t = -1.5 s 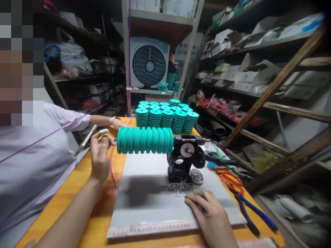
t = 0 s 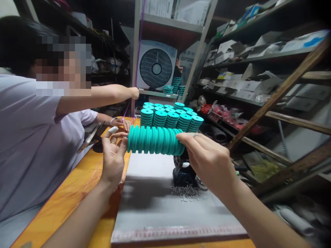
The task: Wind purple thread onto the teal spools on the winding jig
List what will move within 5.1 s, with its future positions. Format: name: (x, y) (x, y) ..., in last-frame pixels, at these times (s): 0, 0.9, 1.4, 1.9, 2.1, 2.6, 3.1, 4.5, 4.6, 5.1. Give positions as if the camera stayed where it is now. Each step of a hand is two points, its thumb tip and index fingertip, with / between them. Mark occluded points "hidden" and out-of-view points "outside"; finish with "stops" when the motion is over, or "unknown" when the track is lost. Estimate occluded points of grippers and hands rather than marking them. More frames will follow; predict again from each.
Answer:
right hand: (188, 143)/(177, 137) (197, 195)/(194, 194) (180, 137)/(176, 135) (181, 142)/(172, 139) (184, 148)/(172, 140) (189, 201)/(189, 200) (199, 183)/(194, 181) (181, 181)/(175, 176) (181, 196)/(176, 196) (175, 190)/(170, 192)

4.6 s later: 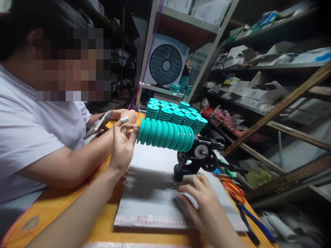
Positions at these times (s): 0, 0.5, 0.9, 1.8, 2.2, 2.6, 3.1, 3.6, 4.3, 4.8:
right hand: (183, 190)/(179, 189) (176, 184)/(171, 186) (183, 135)/(182, 134) (173, 133)/(170, 134) (179, 185)/(177, 186) (176, 187)/(175, 188) (179, 190)/(175, 188) (168, 186)/(165, 188) (171, 131)/(167, 128) (171, 130)/(168, 130)

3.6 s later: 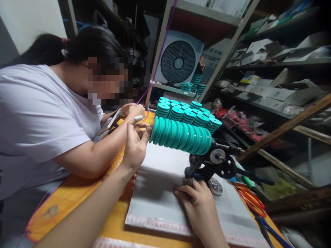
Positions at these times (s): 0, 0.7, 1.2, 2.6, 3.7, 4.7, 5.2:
row of teal spools: (181, 136) (175, 136) (175, 135) (181, 137) (171, 134) (180, 136) (178, 136)
right hand: (179, 190)/(176, 191) (189, 132)/(185, 129) (188, 131)/(185, 131) (193, 199)/(190, 201) (184, 130)/(177, 133) (211, 216)/(210, 214) (205, 208)/(201, 205)

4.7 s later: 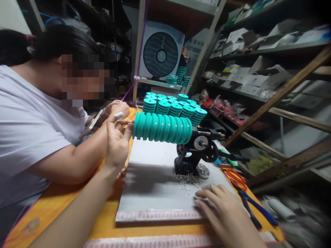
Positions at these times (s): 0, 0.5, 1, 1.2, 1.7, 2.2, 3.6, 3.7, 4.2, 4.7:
row of teal spools: (162, 128) (161, 128) (162, 128) (162, 128) (161, 128) (150, 129) (162, 129) (162, 129) (157, 129) (148, 131)
right hand: (198, 199)/(197, 197) (193, 192)/(190, 190) (189, 189)/(187, 191) (190, 188)/(188, 190) (172, 142)/(165, 141) (149, 119)/(144, 121) (190, 192)/(188, 189) (188, 190)/(186, 190) (165, 136)/(161, 135) (144, 122)/(141, 124)

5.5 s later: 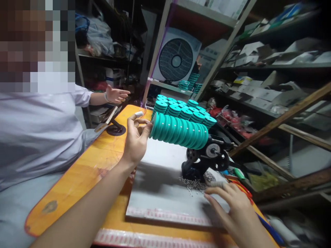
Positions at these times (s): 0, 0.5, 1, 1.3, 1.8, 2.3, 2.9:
row of teal spools: (179, 132) (180, 131) (168, 131) (161, 132) (158, 133) (159, 131) (159, 131)
small metal pin: hidden (198, 190) (160, 121) (153, 119) (148, 118) (150, 122) (149, 123)
right hand: (206, 195)/(205, 194) (202, 189)/(201, 190) (172, 125)/(163, 121) (165, 123)/(155, 121) (159, 124)/(150, 125) (154, 126)/(152, 122) (151, 121)/(151, 122)

